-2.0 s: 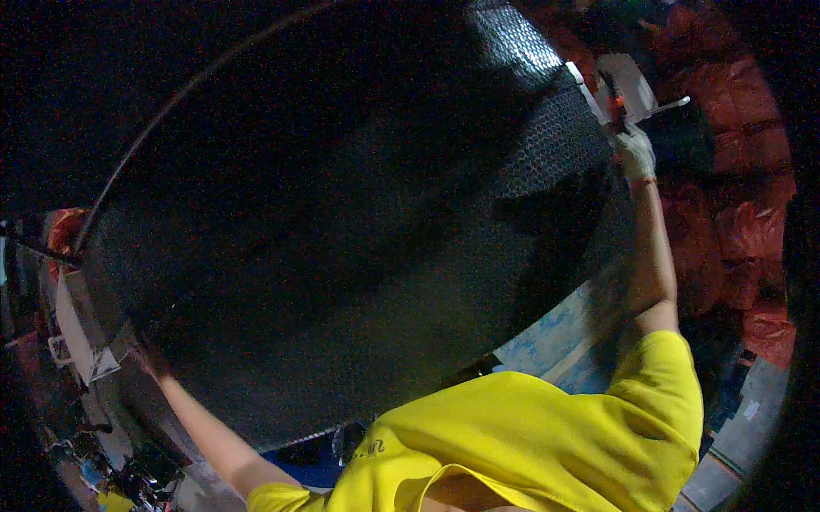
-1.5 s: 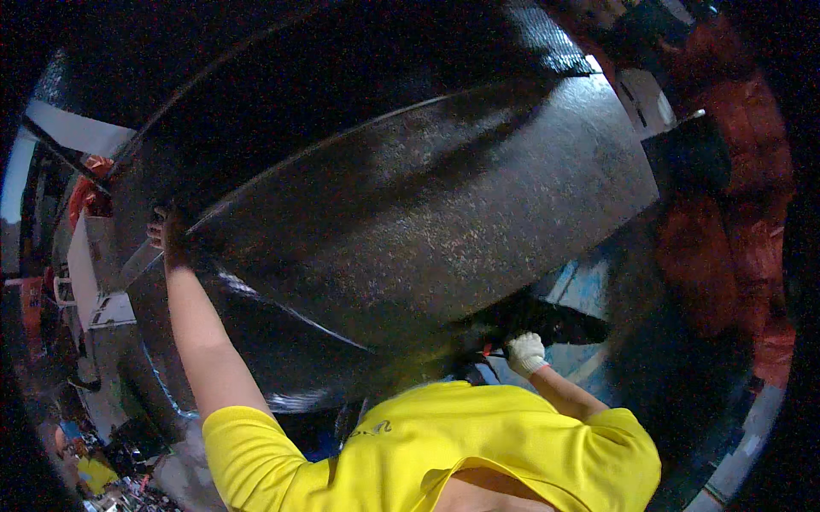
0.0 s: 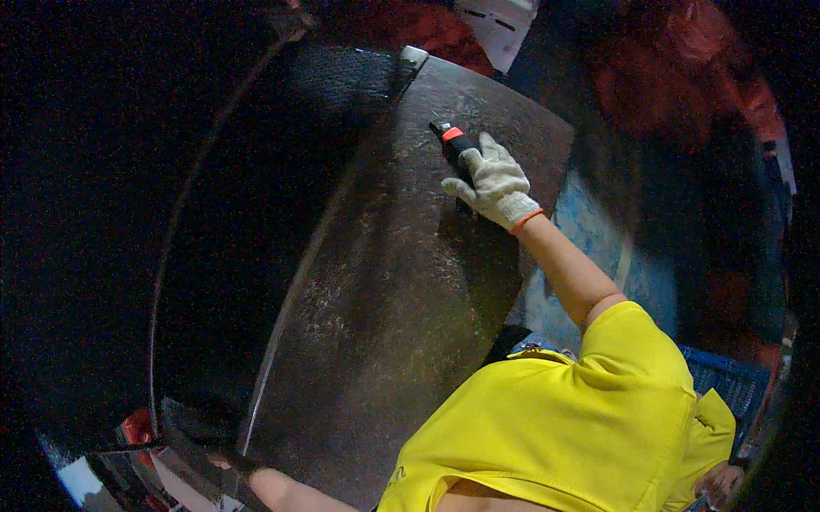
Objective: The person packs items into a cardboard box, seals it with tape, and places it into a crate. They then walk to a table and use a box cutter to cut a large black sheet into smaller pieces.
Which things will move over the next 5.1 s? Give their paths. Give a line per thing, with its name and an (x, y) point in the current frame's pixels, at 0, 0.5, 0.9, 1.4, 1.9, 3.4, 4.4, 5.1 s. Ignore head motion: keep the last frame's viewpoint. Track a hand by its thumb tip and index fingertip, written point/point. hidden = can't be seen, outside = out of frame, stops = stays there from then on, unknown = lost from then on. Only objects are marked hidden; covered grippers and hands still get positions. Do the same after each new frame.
orange and black box cutter: (457, 143) (354, 46) (395, 53) (530, 86) (227, 233) (412, 76) (573, 310) (389, 29)
large black bubble wrap sheet: (256, 218) (236, 277) (250, 328) (351, 408) (256, 376) (296, 264) (239, 246) (231, 330)
cut black bubble wrap pieces: hidden hidden hidden hidden hidden (386, 348) (482, 378) hidden
left hand: (213, 416)/(204, 429) (202, 443)/(205, 453) (231, 477)/(229, 480) outside (225, 472)/(212, 479) (215, 469)/(209, 465) (194, 439)/(193, 456) (230, 493)/(230, 502)
right hand: (460, 175)/(462, 154) (373, 57)/(379, 49) (391, 70)/(406, 56) (535, 94)/(532, 81) (260, 261)/(232, 219) (427, 95)/(423, 85) (575, 307)/(583, 278) (389, 44)/(405, 41)

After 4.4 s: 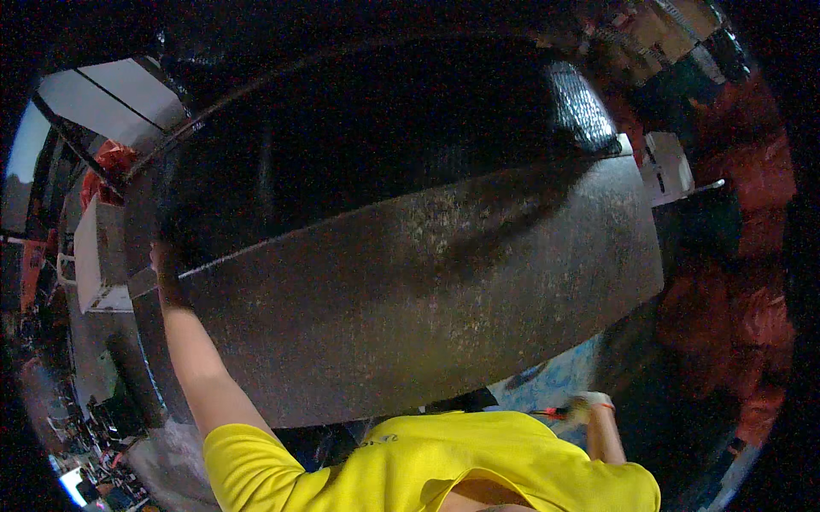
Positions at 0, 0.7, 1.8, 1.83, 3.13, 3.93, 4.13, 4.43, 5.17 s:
orange and black box cutter: (553, 412) (633, 154) (168, 227) (164, 231) (601, 173) (536, 263) (530, 264) (450, 150) (461, 293)
large black bubble wrap sheet: (378, 141) (370, 201) (310, 168) (310, 162) hidden hidden hidden hidden hidden
cut black bubble wrap pieces: (455, 403) hidden hidden hidden (416, 281) (445, 313) (445, 292) (447, 286) (457, 323)
left hand: (174, 229)/(156, 240) (161, 303)/(151, 309) (196, 235)/(172, 237) (196, 237)/(171, 239) (226, 289)/(205, 284) (354, 365)/(340, 372) (362, 338)/(344, 351) (443, 339)/(444, 352) (448, 370)/(445, 352)
right hand: (559, 411)/(574, 399) (626, 162)/(631, 169) (192, 220)/(188, 204) (176, 230)/(174, 217) (603, 194)/(609, 175) (544, 271)/(545, 259) (544, 266)/(541, 253) (450, 167)/(455, 155) (477, 297)/(477, 291)

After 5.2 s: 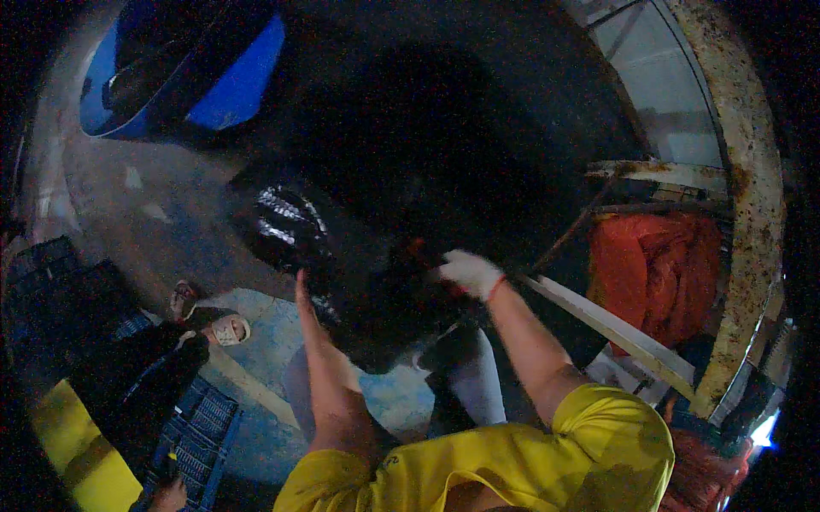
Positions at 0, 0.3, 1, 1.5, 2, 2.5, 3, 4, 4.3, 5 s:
orange and black box cutter: (425, 253) (473, 161) (242, 112) hidden hidden hidden hidden hidden hidden hidden
cut black bubble wrap pieces: (365, 269) (339, 232) (165, 223) (84, 216) (50, 162) (32, 145) hidden hidden hidden hidden
left hand: (304, 280)/(328, 264) (274, 226)/(287, 222) (123, 203)/(132, 205) (64, 243)/(79, 242) (33, 209)/(44, 208) unknown
right hand: (432, 279)/(435, 277) (480, 176)/(485, 160) (185, 274)/(178, 267) unknown

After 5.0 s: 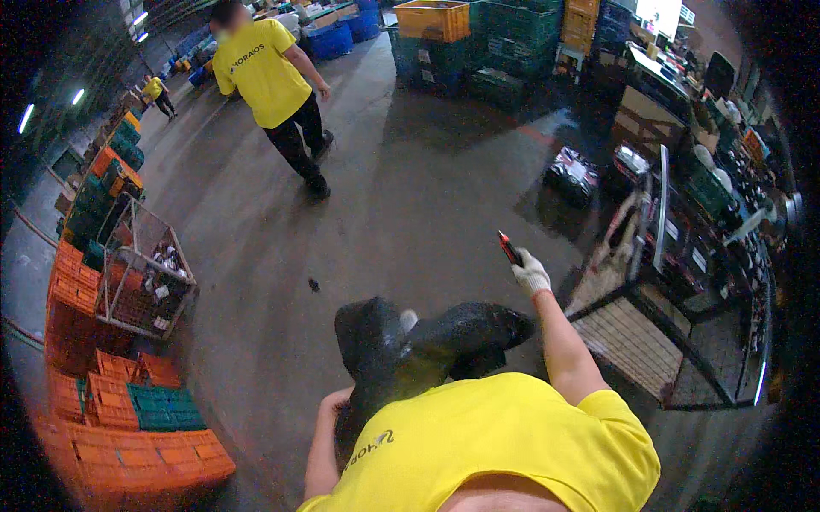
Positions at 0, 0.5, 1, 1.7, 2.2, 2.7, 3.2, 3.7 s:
orange and black box cutter: (510, 251) (507, 241) (412, 77) (393, 52) (368, 16) (396, 8) outside outside
cut black bubble wrap pieces: (410, 352) (375, 202) (360, 116) (351, 65) (363, 40) (381, 20) (396, 10) (401, 1)
left hand: (369, 402)/(375, 399) (332, 229)/(338, 235) (332, 127)/(337, 134) (328, 72)/(331, 77) (350, 42)/(353, 46) (370, 21)/(371, 24) (386, 10)/(388, 13) (392, 2)/(394, 4)
right hand: (514, 264)/(517, 250) (504, 248)/(512, 251) (413, 79)/(416, 79) (393, 52)/(396, 54) (368, 17)/(370, 17) (393, 8)/(396, 9) outside outside

